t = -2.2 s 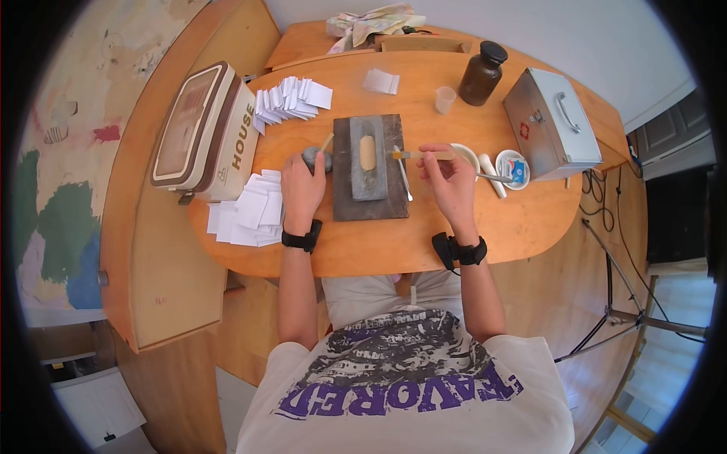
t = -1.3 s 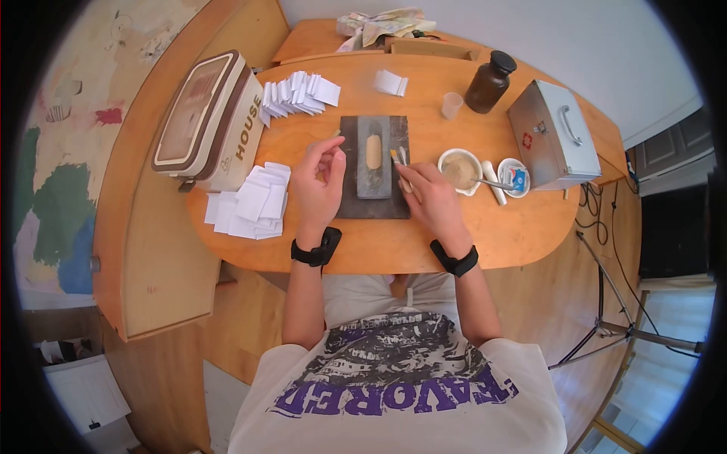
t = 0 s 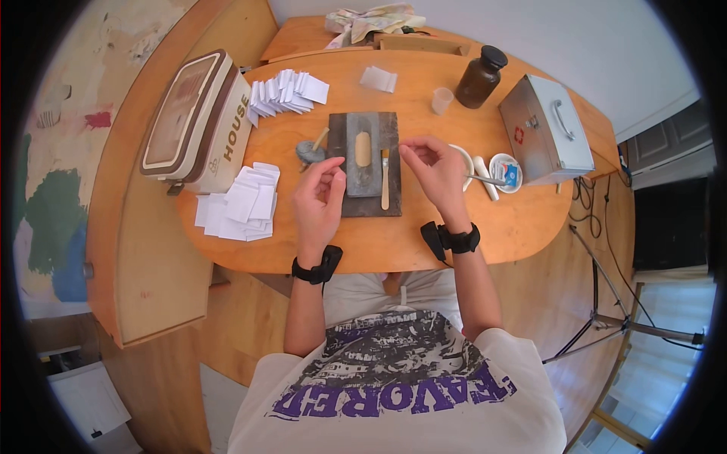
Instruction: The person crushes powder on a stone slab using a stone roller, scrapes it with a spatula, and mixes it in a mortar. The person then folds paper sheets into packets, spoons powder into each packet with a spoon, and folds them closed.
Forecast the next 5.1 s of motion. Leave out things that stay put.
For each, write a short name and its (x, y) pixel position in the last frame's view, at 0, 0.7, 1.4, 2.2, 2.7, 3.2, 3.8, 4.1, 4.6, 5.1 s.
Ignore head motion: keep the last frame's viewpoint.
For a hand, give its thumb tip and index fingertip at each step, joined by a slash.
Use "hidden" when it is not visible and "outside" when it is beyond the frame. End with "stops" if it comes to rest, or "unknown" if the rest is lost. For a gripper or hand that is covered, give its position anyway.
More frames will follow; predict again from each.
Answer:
slim metal spatula: (407, 149) (327, 136) (313, 142) (315, 143) (355, 147) (412, 137) (473, 146) (399, 129) (363, 138) (378, 145)
left hand: (340, 174)/(341, 162) (323, 173)/(336, 167) (320, 171)/(336, 169) (324, 173)/(337, 171) (325, 174)/(339, 172) (320, 173)/(337, 172) (319, 178)/(336, 173) (323, 178)/(340, 178) stops
right hand: (404, 150)/(408, 149) (384, 143)/(376, 137) (379, 155)/(366, 145) (383, 143)/(370, 135) (389, 121)/(387, 131) (439, 124)/(428, 131) (485, 143)/(480, 141) (420, 115)/(410, 116) (383, 124)/(380, 128) (401, 129)/(392, 137)

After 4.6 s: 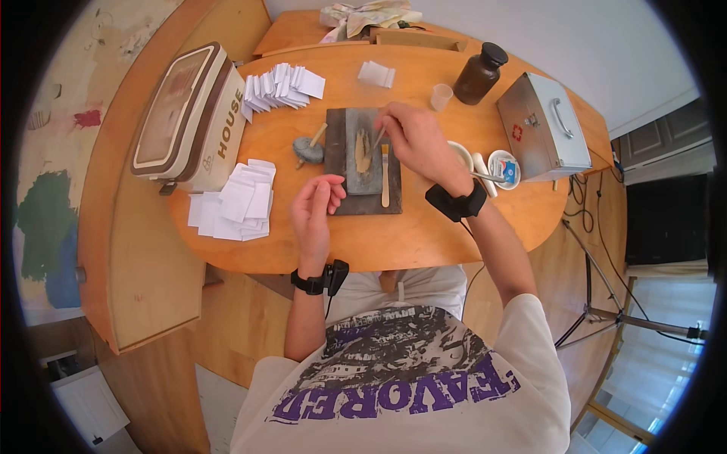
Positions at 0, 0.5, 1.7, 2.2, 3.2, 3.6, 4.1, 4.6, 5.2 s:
slim metal spatula: (378, 136) (386, 142) (379, 119) (373, 143) (473, 140) (371, 124) (372, 144) (388, 144) (476, 146)
left hand: (323, 182)/(340, 181) (323, 180)/(341, 181) (317, 182)/(332, 181) (317, 182)/(333, 182) (325, 182)/(342, 182) (326, 188)/(342, 188) (322, 188)/(338, 186) (324, 187)/(341, 186) (380, 216)/(380, 201)
right hand: (385, 120)/(382, 124) (402, 125)/(393, 133) (388, 104)/(380, 110) (379, 118)/(377, 130) (493, 129)/(487, 129) (384, 96)/(380, 103) (384, 115)/(381, 127) (402, 121)/(394, 133) (491, 137)/(488, 137)

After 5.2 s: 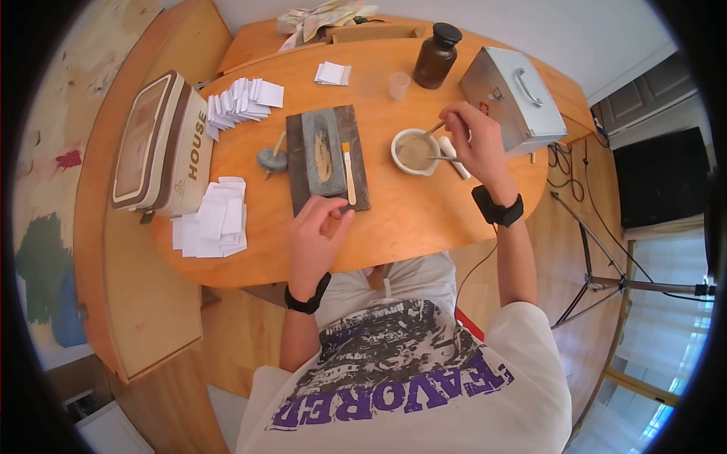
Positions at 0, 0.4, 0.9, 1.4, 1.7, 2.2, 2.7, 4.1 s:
small wooden-handled brush: (349, 174) (349, 174) (357, 178) (297, 159) (312, 141) (308, 133) (296, 127) (321, 144)
slim metal spatula: (433, 129) (433, 136) (432, 139) (414, 132) (392, 132) (393, 134) (393, 137) (385, 143)
left hand: (345, 215)/(342, 200) (360, 218)/(352, 192) (360, 215)/(360, 205) (274, 140)/(278, 133) (300, 123)/(299, 115) (298, 115)/(301, 109) (277, 102)/(280, 98) (310, 117)/(312, 113)
right hand: (448, 117)/(444, 118) (452, 122)/(447, 123) (454, 124)/(447, 126) (437, 118)/(428, 121) (414, 117)/(405, 121) (414, 118)/(405, 121) (415, 123)/(407, 127) (406, 128)/(398, 132)

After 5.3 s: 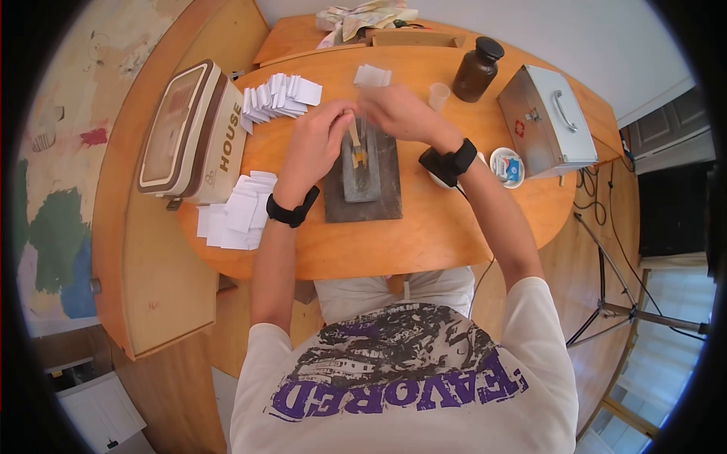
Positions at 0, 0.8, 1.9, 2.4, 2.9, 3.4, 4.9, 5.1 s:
small wooden-handled brush: (354, 137) (346, 138) (350, 148) (352, 145) (356, 141) (354, 144) (352, 154) (355, 150)
slim metal spatula: (363, 131) (367, 133) (459, 137) (395, 115) (378, 117) (380, 123) stops
left hand: (349, 114)/(351, 110) (335, 116)/(339, 108) (337, 127)/(339, 122) (337, 120)/(338, 115) (347, 125)/(347, 119) (346, 126)/(348, 120) (352, 126)/(353, 121) (345, 116)/(347, 109)
right hand: (364, 106)/(365, 110) (370, 106)/(369, 117) (481, 120)/(477, 122) (411, 92)/(405, 99) (392, 98)/(385, 104) (393, 99)/(387, 105) (394, 105)/(386, 110) (395, 106)/(386, 111)

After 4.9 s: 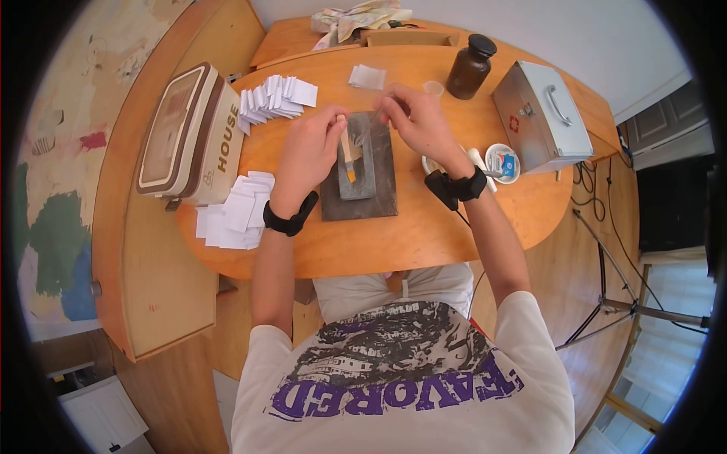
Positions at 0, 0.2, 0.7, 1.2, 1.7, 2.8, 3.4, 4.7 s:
small wooden-handled brush: (346, 151) (349, 147) (348, 148) (347, 146) (348, 133) (345, 138) (343, 126) (352, 131)
slim metal spatula: (370, 123) (372, 122) (370, 123) (361, 121) (359, 130) (461, 132) (419, 129) (428, 142)
left hand: (346, 124)/(347, 119) (339, 115)/(340, 107) (344, 123)/(344, 119) (343, 118)/(345, 114) (340, 110)/(341, 103) (334, 116)/(335, 112) (329, 115)/(328, 108) (337, 141)/(342, 132)
right hand: (387, 102)/(379, 108) (387, 103)/(379, 108) (384, 104)/(377, 110) (364, 94)/(362, 99) (361, 104)/(360, 113) (478, 116)/(470, 122) (439, 110)/(434, 113) (446, 124)/(440, 128)

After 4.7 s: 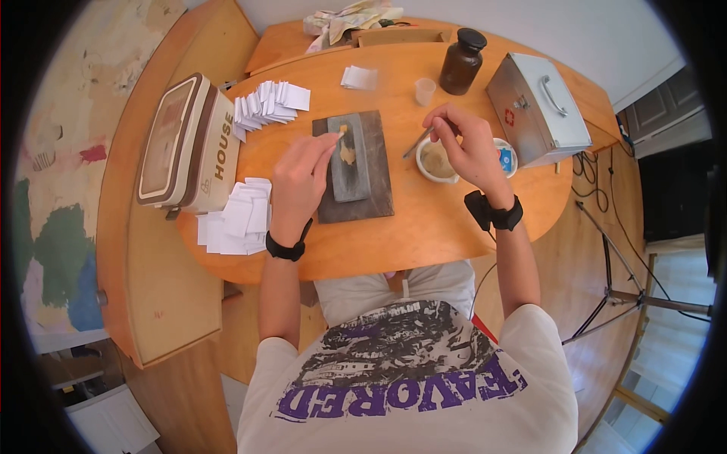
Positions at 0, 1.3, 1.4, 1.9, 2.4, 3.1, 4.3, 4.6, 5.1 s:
small wooden-handled brush: (341, 134) (341, 146) (342, 147) (336, 132) (343, 142) (330, 160) (337, 140) (335, 143) (342, 141)
slim metal spatula: (418, 141) (412, 144) (411, 145) (400, 142) (398, 144) (349, 129) stops
left hand: (326, 145)/(331, 135) (329, 152)/(335, 143) (330, 154)/(335, 144) (327, 149)/(329, 139) (331, 150)/(333, 142) (318, 148)/(318, 138) (329, 128)/(329, 121) (321, 126)/(322, 117) (340, 125)/(343, 117)
right hand: (436, 121)/(430, 125) (430, 122)/(423, 127) (430, 122)/(425, 126) (419, 121)/(413, 126) (417, 119)/(411, 125) (350, 94)/(349, 101) (347, 104)/(345, 110) stops

